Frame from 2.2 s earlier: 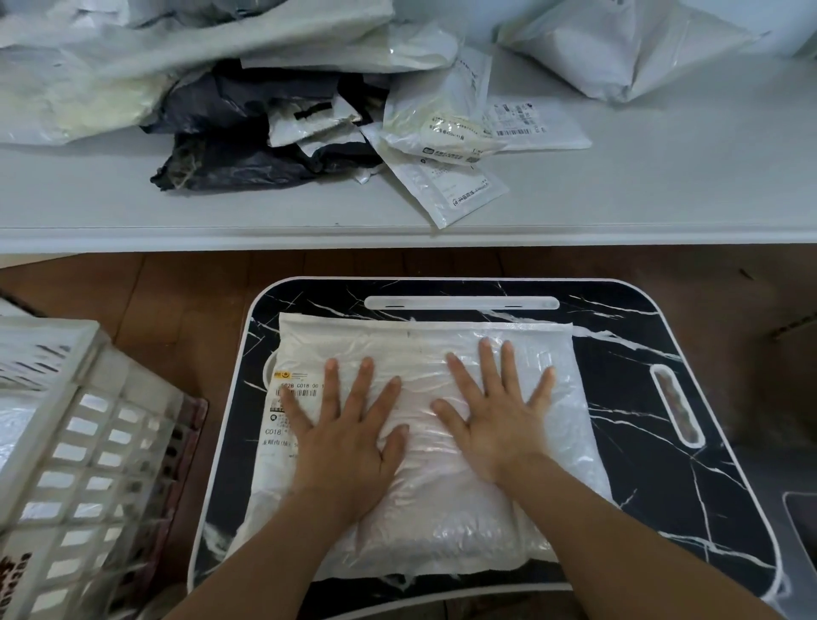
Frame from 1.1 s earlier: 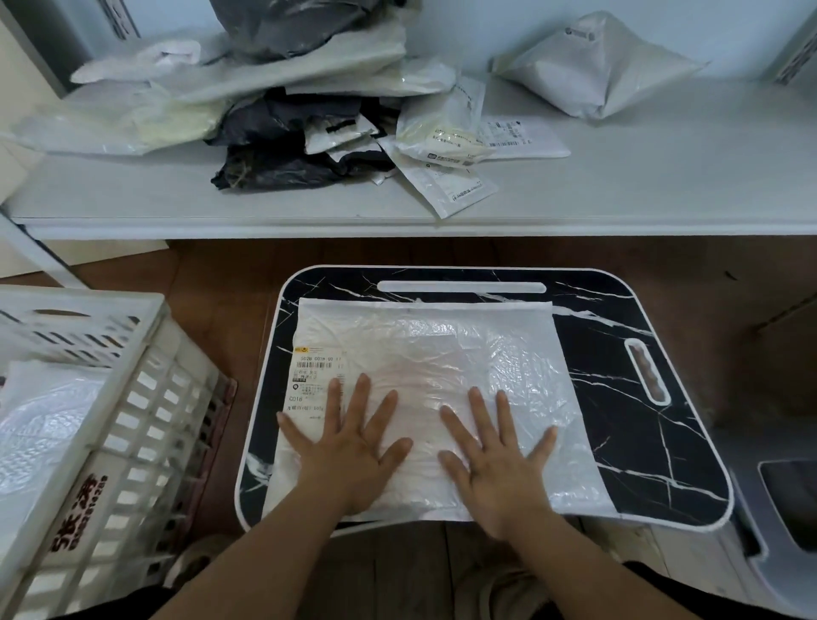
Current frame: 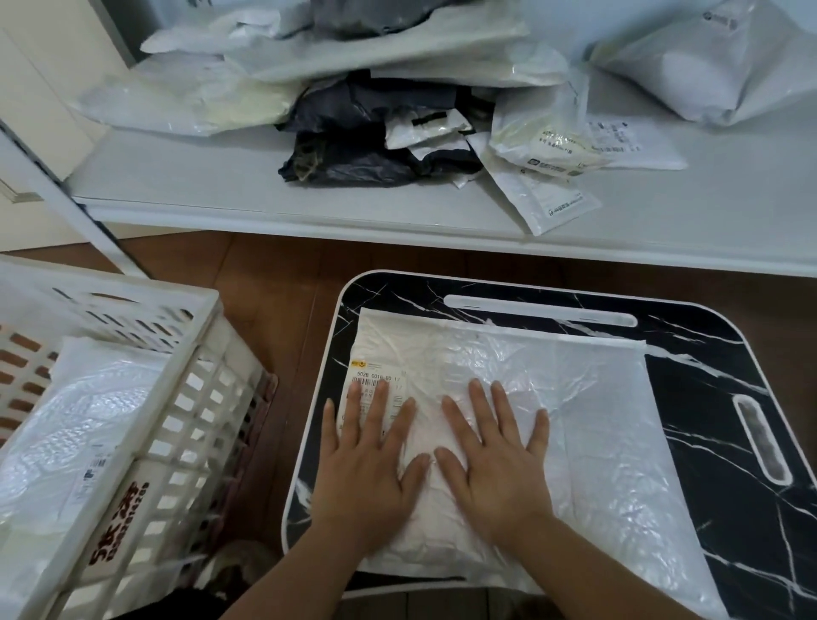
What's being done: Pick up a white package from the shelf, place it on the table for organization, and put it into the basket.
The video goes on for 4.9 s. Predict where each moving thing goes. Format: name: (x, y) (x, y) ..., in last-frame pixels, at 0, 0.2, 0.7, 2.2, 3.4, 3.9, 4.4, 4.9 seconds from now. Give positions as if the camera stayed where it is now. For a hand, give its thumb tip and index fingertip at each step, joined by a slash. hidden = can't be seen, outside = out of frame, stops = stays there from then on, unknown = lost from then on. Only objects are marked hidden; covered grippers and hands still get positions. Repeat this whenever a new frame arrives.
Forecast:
white bubble mailer with yellow-marked label: (504, 454) (507, 457) (533, 472) outside (59, 495) (90, 419) stops
left hand: (423, 453)/(406, 403) (425, 445)/(405, 389) (395, 421)/(398, 413) outside (179, 439)/(138, 402) (110, 340)/(107, 308) (381, 153)/(374, 144) (535, 83)/(509, 114)
right hand: (439, 445)/(447, 403) (437, 472)/(450, 395) (514, 566)/(485, 464) outside/(31, 362) (66, 438)/(129, 408) (93, 394)/(125, 350) (517, 254)/(544, 225) (654, 205)/(681, 166)

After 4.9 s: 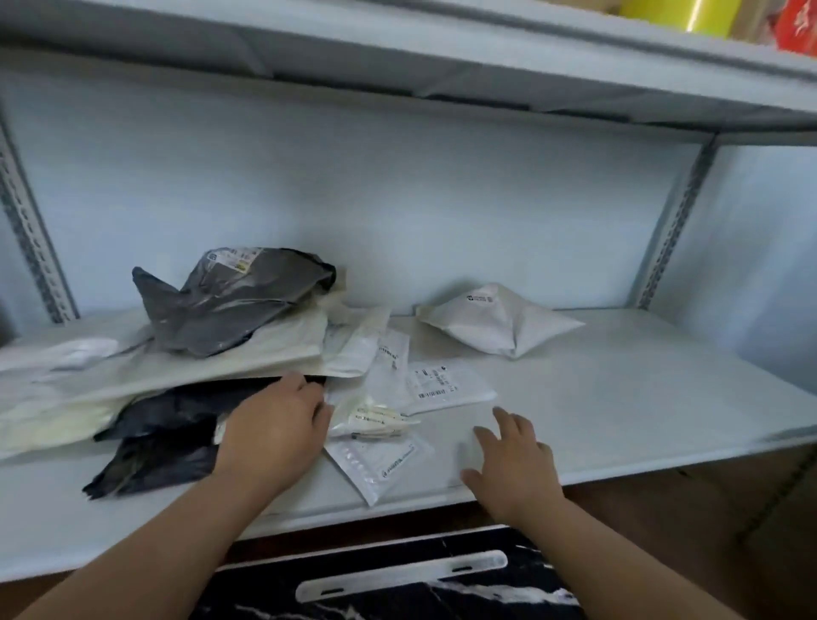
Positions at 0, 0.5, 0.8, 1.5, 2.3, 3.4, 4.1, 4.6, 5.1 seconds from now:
white mailer with yellowish taped flap: (498, 321) (498, 321) (516, 315) (507, 556) outside outside outside outside outside
left hand: (326, 390)/(312, 413) (343, 403)/(335, 432) (350, 397)/(347, 420) (435, 577)/(441, 569) outside outside outside outside outside
right hand: (460, 459)/(474, 417) (455, 358)/(443, 345) (470, 352)/(465, 336) outside outside outside outside outside outside/(403, 597)

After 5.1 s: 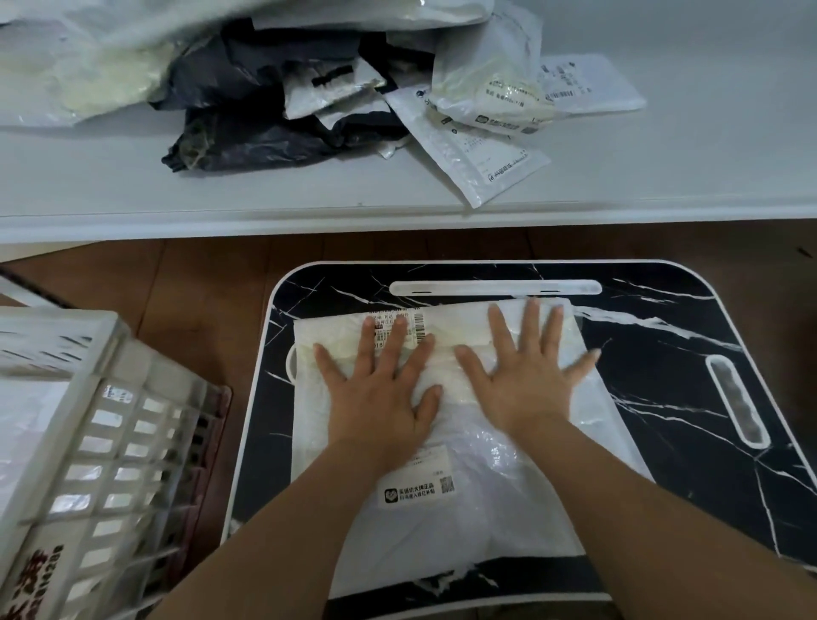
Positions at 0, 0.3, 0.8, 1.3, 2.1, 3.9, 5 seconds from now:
white mailer with yellowish taped flap: (453, 441) (454, 452) (458, 472) (462, 489) (432, 517) outside outside
left hand: (437, 383)/(428, 328) (439, 383)/(430, 327) (462, 565)/(425, 445) (438, 515)/(393, 399) (306, 455)/(293, 445) outside outside
right hand: (460, 345)/(494, 301) (438, 501)/(497, 396) (488, 575)/(519, 437) (504, 501)/(528, 408) (549, 438)/(615, 413) (6, 537)/(62, 513) outside

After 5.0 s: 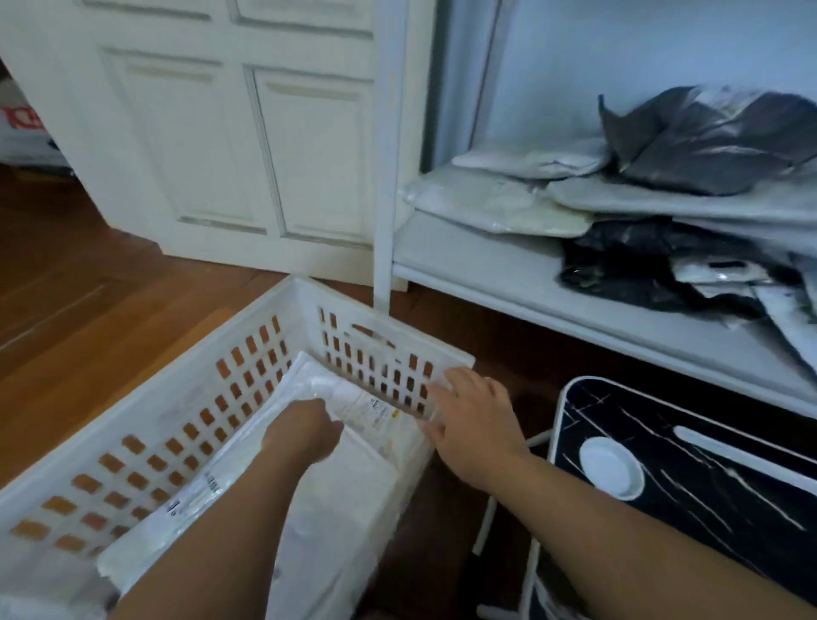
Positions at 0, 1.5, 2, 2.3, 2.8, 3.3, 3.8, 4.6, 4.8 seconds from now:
left hand: (341, 415)/(321, 400) outside outside outside outside (643, 606)/outside (624, 478)/(586, 465) (717, 416)/(712, 423) (703, 447)/(659, 458)
right hand: (418, 407)/(424, 373) outside outside outside outside outside outside outside outside

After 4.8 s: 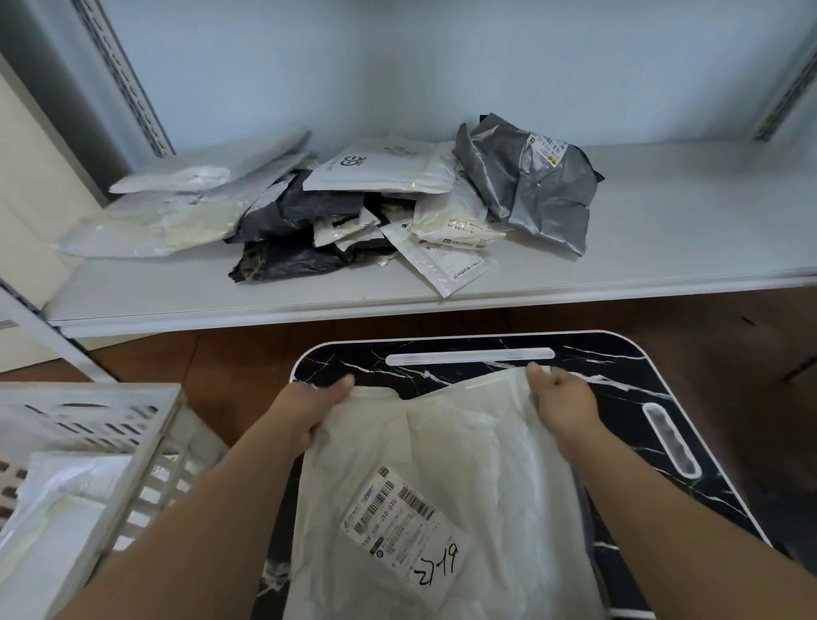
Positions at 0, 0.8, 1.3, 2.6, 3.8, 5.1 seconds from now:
large off-white package with handwritten label: (444, 505) (440, 495) (435, 486) (444, 523) (440, 519) (439, 549)
left hand: (354, 377)/(340, 398) (410, 430)/(393, 388) (417, 444)/(402, 414) (405, 477)/(396, 430) (412, 509)/(398, 452) (343, 528)/(273, 549)
right hand: (532, 362)/(537, 391) (443, 422)/(453, 379) (422, 445)/(429, 403) (409, 506)/(427, 456) (439, 490)/(449, 435) (525, 517)/(582, 491)

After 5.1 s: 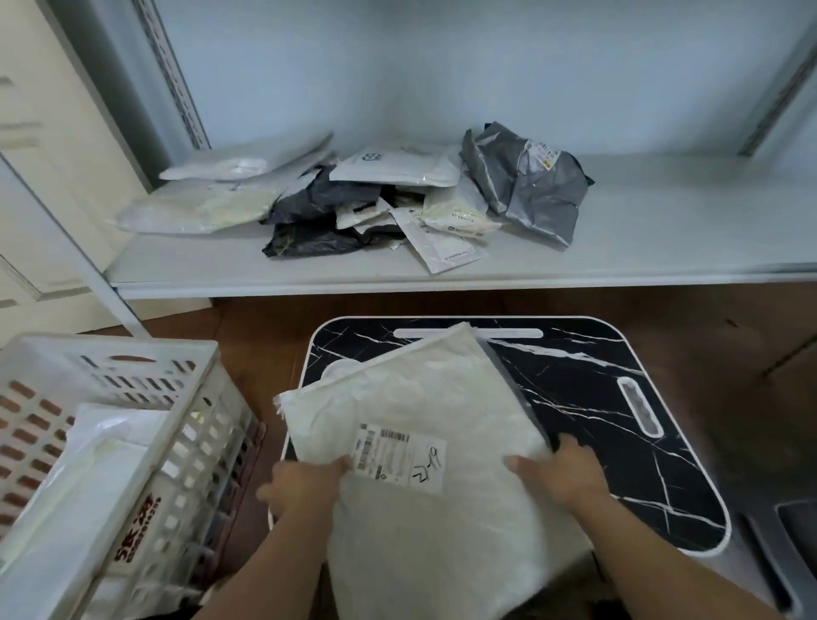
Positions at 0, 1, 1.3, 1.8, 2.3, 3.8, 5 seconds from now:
large off-white package with handwritten label: (434, 479) (52, 364) (37, 489) (81, 522) (73, 522) hidden (77, 473)
glossy bubble mailer with red-marked label: (204, 205) (204, 205) (204, 205) (204, 205) (204, 205) (211, 182) (438, 415)
left hand: (354, 457)/(294, 475) outside outside outside (142, 501)/(123, 455) (265, 170)/(257, 163) (306, 430)/(312, 435)
right hand: (507, 455)/(558, 441) (127, 341)/(151, 318) (63, 453)/(80, 444) (94, 510)/(136, 478) (102, 472)/(127, 448) (361, 284)/(373, 257) (542, 439)/(538, 402)

